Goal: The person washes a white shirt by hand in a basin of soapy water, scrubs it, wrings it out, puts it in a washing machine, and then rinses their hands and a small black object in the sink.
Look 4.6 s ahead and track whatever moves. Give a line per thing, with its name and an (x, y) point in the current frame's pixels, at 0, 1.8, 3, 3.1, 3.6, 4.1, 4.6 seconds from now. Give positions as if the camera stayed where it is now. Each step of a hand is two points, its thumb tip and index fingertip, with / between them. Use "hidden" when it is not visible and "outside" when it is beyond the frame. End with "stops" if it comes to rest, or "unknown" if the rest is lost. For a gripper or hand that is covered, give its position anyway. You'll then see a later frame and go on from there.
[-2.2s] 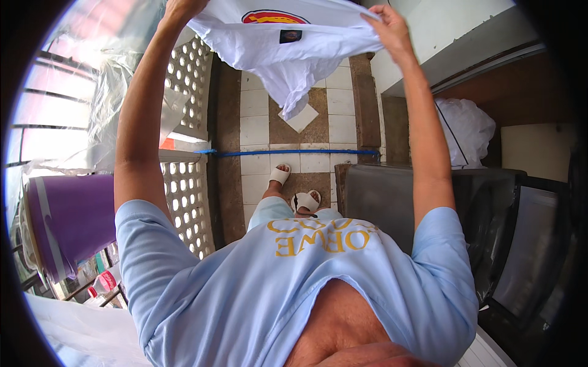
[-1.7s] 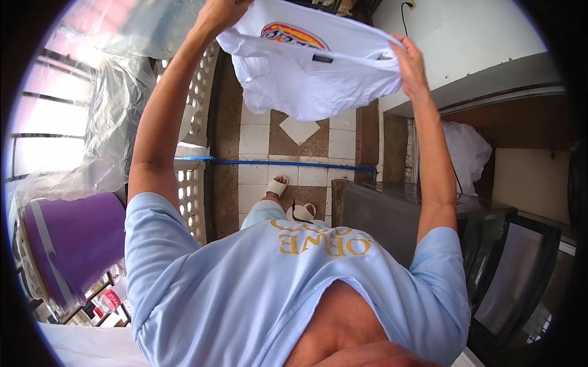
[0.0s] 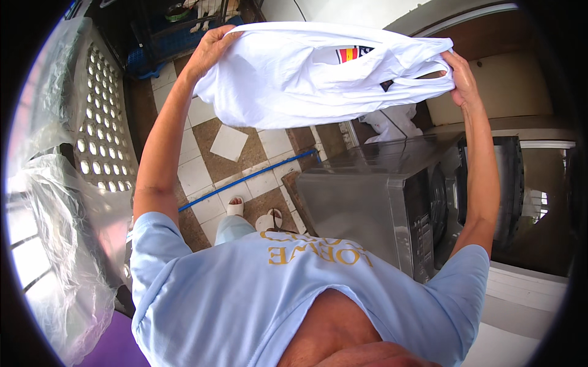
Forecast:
white T-shirt with red and yellow logo: (317, 75) (455, 223) hidden hidden hidden hidden hidden
right hand: (440, 49)/(432, 50) (484, 247)/(480, 242) (328, 345)/(326, 342) (288, 340)/(287, 338) (330, 357)/(330, 355) (373, 365)/(374, 364) outside

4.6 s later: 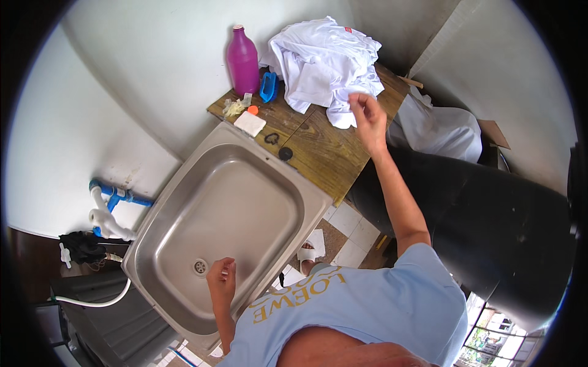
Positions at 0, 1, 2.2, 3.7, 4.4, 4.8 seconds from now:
left hand: (232, 264)/(232, 262) (254, 247)/(252, 244) (157, 219)/(158, 213) (213, 316)/(210, 316) (225, 309)/(212, 304) (192, 251)/(172, 247)
right hand: (353, 102)/(352, 98) (285, 81)/(279, 75) (90, 179)/(90, 201) (169, 221)/(171, 224) (179, 253)/(182, 261) (180, 226)/(182, 232)

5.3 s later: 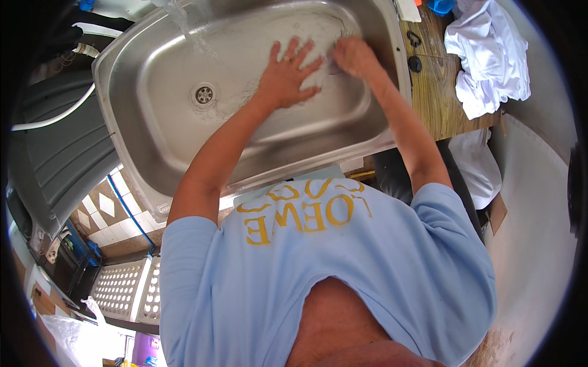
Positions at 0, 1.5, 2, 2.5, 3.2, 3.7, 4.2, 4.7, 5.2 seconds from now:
round black drain plug: (415, 64) (415, 64) (415, 64) (415, 64) (405, 55) (329, 50) (320, 24) (281, 15) (294, 17)
black plastic pull ring: (413, 39) (413, 39) (413, 39) (413, 39) (413, 39) (414, 39) (381, 28) (300, 23) (309, 22)
left hand: (318, 87)/(324, 61) (225, 156)/(220, 151) (224, 102)/(218, 99) (217, 95)/(213, 92) (293, 64)/(294, 60) (320, 42)/(333, 32) (310, 23)/(318, 9) (272, 13)/(276, 4) (281, 10)/(295, 6)
right hand: (337, 48)/(342, 51) (230, 150)/(236, 151) outside (338, 67)/(338, 55) (401, 66)/(411, 47) (419, 49)/(420, 40) (392, 27)/(390, 24) (308, 13)/(300, 17) (313, 9)/(306, 16)

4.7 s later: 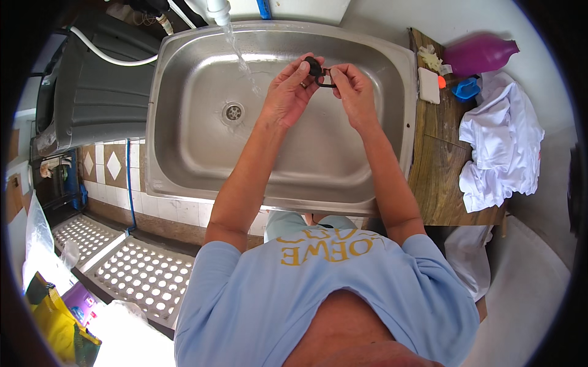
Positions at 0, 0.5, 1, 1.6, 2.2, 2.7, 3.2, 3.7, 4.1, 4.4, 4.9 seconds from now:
round black drain plug: (312, 67) (321, 71) (322, 70) (326, 80) (324, 79) (325, 74) (333, 74) (332, 76) stops
black plastic pull ring: (326, 79) (334, 80) (336, 75) (339, 81) (338, 82) (331, 85) (333, 89) stops
left hand: (305, 63)/(312, 57) (311, 62)/(326, 63) (313, 64)/(324, 62) (323, 67)/(326, 71) (322, 68)/(324, 70) (321, 71)/(325, 61) (326, 77)/(333, 64) (326, 78)/(335, 66) (324, 77)/(333, 66) stops
right hand: (335, 71)/(328, 74) (339, 69)/(333, 74) (343, 74)/(343, 70) (334, 82)/(339, 78) (333, 84)/(339, 80) (333, 83)/(337, 82) (334, 84)/(341, 85) (334, 82)/(337, 83) (340, 80)/(337, 78) stops

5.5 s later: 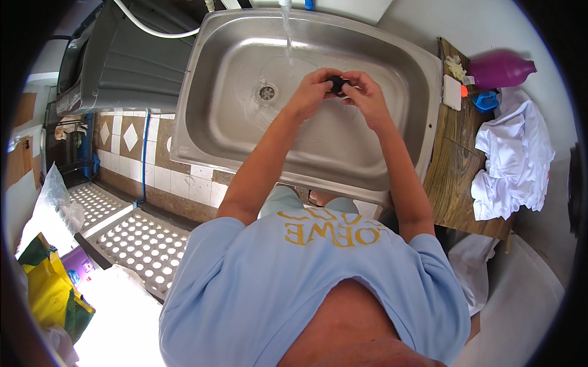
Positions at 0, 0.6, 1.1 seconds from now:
round black drain plug: (335, 84) (272, 88) (272, 95)
left hand: (332, 83)/(342, 73) (263, 89)/(270, 79) (266, 91)/(269, 84)
right hand: (345, 87)/(343, 77) (277, 85)/(273, 80) (280, 95)/(274, 88)

